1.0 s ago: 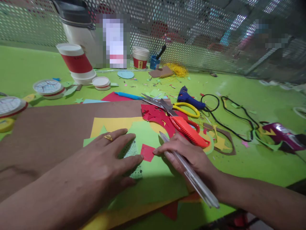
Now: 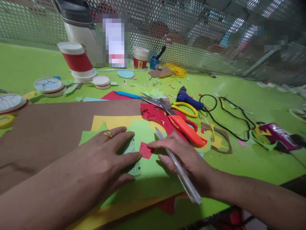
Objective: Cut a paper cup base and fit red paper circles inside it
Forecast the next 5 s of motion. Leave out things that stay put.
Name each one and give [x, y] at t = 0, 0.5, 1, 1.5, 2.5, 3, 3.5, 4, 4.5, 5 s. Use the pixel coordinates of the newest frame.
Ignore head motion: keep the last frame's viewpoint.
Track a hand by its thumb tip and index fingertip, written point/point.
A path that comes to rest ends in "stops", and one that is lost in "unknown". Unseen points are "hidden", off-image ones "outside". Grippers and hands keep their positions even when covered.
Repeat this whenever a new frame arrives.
clear ballpoint pen: [178, 166] [202, 152] [194, 157] [188, 155] [192, 153] [192, 155] [192, 157] [192, 157] [195, 159] [194, 158]
clear plastic protractor: [132, 157] [132, 157] [132, 157] [132, 156] [133, 160] [146, 160] [147, 157] stops
left hand: [128, 167]/[138, 158] [128, 165]/[138, 157] [127, 164]/[138, 155] [127, 164]/[140, 156] [131, 165]/[145, 148] [146, 170]/[155, 141] [143, 161]/[156, 133] [137, 155]/[160, 132] unknown
right hand: [162, 156]/[150, 147] [176, 143]/[167, 134] [165, 152]/[163, 148] [164, 152]/[158, 149] [168, 150]/[166, 151] [168, 151]/[165, 152] stops

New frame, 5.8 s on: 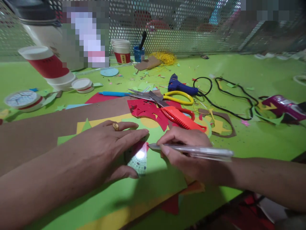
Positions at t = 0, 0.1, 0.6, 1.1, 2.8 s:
left hand: [139, 163]/[146, 141] [139, 164]/[144, 143] [140, 163]/[142, 146] [139, 163]/[141, 147] [138, 163]/[145, 146]

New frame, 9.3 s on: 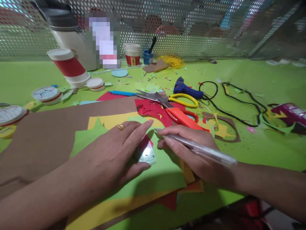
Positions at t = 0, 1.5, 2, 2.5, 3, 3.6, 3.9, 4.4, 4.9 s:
clear ballpoint pen: [195, 146] [186, 141] [188, 144] [191, 145] [188, 144] [192, 145] [194, 138] [187, 149] [187, 147]
clear plastic protractor: [145, 153] [146, 152] [146, 152] [147, 152] [146, 152] [147, 151] [146, 151] [145, 150] [121, 143]
left hand: [148, 160]/[153, 126] [146, 162]/[145, 143] [148, 163]/[143, 147] [148, 161]/[142, 147] [147, 161]/[142, 147] [146, 160]/[142, 146] [145, 162]/[146, 143] [145, 160]/[152, 129] [121, 151]/[134, 120]
right hand: [167, 142]/[158, 138] [165, 143]/[159, 144] [165, 144]/[160, 144] [168, 144]/[162, 148] [166, 145]/[159, 144] [169, 145]/[164, 149] [169, 137]/[163, 137] [162, 146]/[152, 146] [165, 143]/[156, 139]

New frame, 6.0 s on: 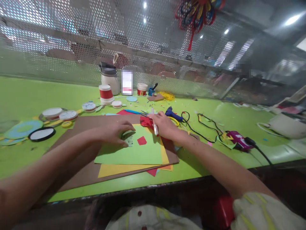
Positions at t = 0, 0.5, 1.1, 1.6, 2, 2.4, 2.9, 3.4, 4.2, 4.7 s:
clear ballpoint pen: [154, 124] [148, 125] [148, 126] [148, 126] [148, 126] [148, 126] [148, 126] [148, 126] hidden hidden
small red paper pentagon: [142, 141] [142, 141] [141, 143] [141, 142] [143, 127] [133, 120] [133, 120] [130, 120] [129, 117] [129, 115]
orange-handled knife: [163, 124] [163, 124] [163, 124] [163, 124] [163, 126] [164, 129] [162, 124] [156, 122] [139, 126] [139, 126]
scissors with red and yellow handles: [147, 114] [147, 114] [147, 114] [147, 114] [147, 114] [147, 114] [147, 114] [147, 114] [159, 121] [164, 118]
left hand: [128, 144]/[134, 132] [125, 145]/[134, 134] [124, 145]/[132, 137] [132, 136]/[135, 129] [144, 124]/[143, 129] [130, 119]/[132, 122] [129, 119]/[131, 122] [128, 120]/[129, 121] [129, 119]/[126, 119] [127, 115]/[126, 117]
right hand: [155, 123]/[148, 117] [150, 123]/[143, 117] [143, 146]/[144, 141] [143, 139]/[141, 139] [143, 124]/[140, 122] [162, 123]/[159, 122] [166, 132]/[160, 121] [156, 122]/[153, 120] [166, 128]/[162, 121] [167, 123]/[164, 117]

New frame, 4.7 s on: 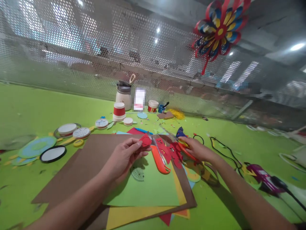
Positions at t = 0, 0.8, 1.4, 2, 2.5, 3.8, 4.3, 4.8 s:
small red paper pentagon: [145, 141] [149, 134] [149, 137] [146, 139] stops
scissors with red and yellow handles: [177, 142] [165, 159] [162, 160] [161, 162] stops
left hand: [144, 142]/[143, 144] [149, 136]/[147, 140] [147, 140]/[148, 143] [145, 139]/[147, 144] [145, 139]/[146, 144] [146, 141]/[147, 145] stops
right hand: [181, 147]/[178, 140] [167, 169]/[160, 163] [159, 172]/[156, 164] [155, 179]/[151, 165] [158, 176]/[153, 163] [151, 175]/[149, 171] [162, 174]/[154, 168] [162, 175]/[153, 168]

